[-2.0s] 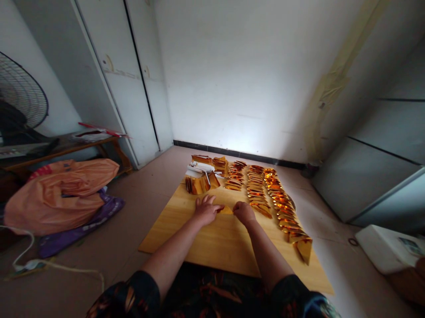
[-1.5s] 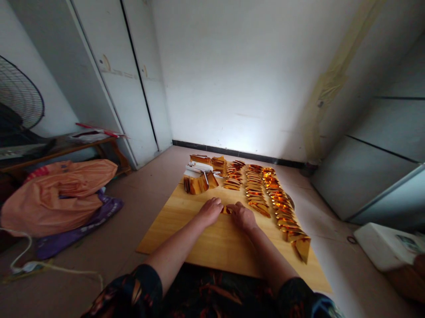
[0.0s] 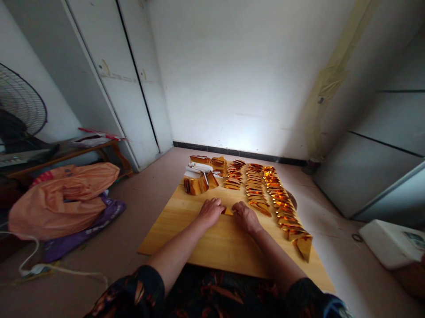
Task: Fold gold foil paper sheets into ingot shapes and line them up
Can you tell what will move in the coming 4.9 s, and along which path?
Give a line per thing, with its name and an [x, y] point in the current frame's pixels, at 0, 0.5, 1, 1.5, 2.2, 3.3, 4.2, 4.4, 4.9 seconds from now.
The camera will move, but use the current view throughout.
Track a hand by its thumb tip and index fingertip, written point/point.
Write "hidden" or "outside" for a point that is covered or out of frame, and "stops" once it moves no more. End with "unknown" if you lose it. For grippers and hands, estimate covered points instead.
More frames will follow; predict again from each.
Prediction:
gold foil paper piece: [228, 211] [226, 211] [225, 210] [218, 209] [217, 210] [215, 211] [219, 210] stops
left hand: [222, 211]/[224, 213] [223, 210]/[224, 212] [220, 210]/[223, 211] [211, 211]/[217, 212] [211, 212]/[214, 212] [209, 214]/[210, 216] [214, 212]/[215, 210] [215, 210]/[215, 211] [220, 211]/[218, 201]
right hand: [236, 211]/[232, 210] [231, 213]/[229, 214] [229, 207]/[225, 205] [223, 208]/[223, 205] [218, 206]/[223, 203] [214, 213]/[221, 203] [225, 214]/[222, 214] [225, 212]/[223, 213] [227, 209]/[227, 213]

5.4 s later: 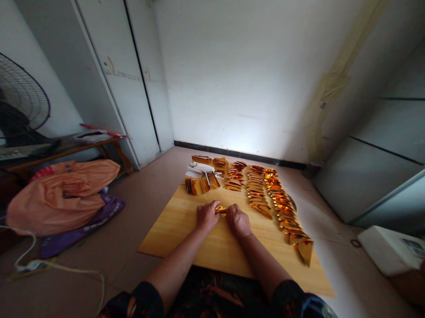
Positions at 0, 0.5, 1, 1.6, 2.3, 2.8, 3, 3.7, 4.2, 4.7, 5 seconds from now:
left hand: [218, 213]/[220, 203] [218, 213]/[219, 202] [217, 212]/[218, 201] [218, 212]/[220, 208] [221, 211]/[217, 195] stops
right hand: [228, 211]/[228, 214] [228, 212]/[227, 211] [229, 212]/[227, 211] [225, 211]/[225, 214] [226, 210]/[223, 212] [227, 210]/[228, 207] stops

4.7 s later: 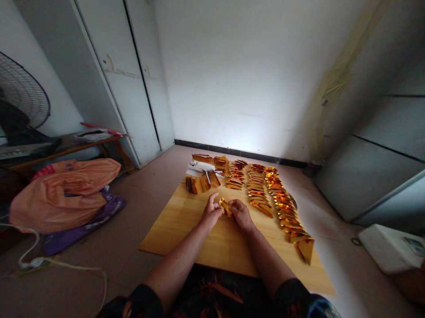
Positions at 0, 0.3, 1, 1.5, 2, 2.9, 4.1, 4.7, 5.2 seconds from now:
gold foil paper piece: [225, 207] [226, 208] [223, 206] [225, 208] [224, 207] [224, 206] [223, 206] [226, 195] [232, 194]
left hand: [224, 209]/[218, 193] [224, 210]/[218, 193] [222, 207]/[215, 192] [225, 213]/[217, 193] [225, 214]/[219, 194] [223, 214]/[226, 202] [221, 207]/[218, 195] [224, 197]/[226, 193] [226, 196]/[231, 192]
right hand: [229, 207]/[229, 205] [229, 207]/[229, 205] [227, 213]/[228, 208] [231, 212]/[231, 205] [231, 210]/[231, 207] [226, 210]/[226, 211] [228, 213]/[227, 208] [235, 209]/[234, 210] [238, 216]/[235, 216]

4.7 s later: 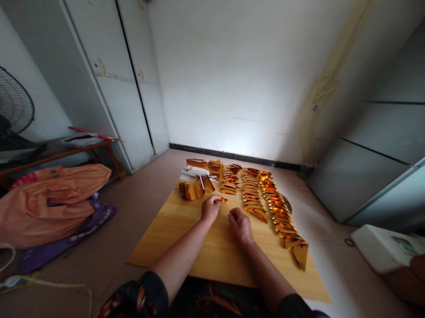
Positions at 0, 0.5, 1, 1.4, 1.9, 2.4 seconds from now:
right hand: [230, 215]/[229, 215] [233, 222]/[230, 223] stops

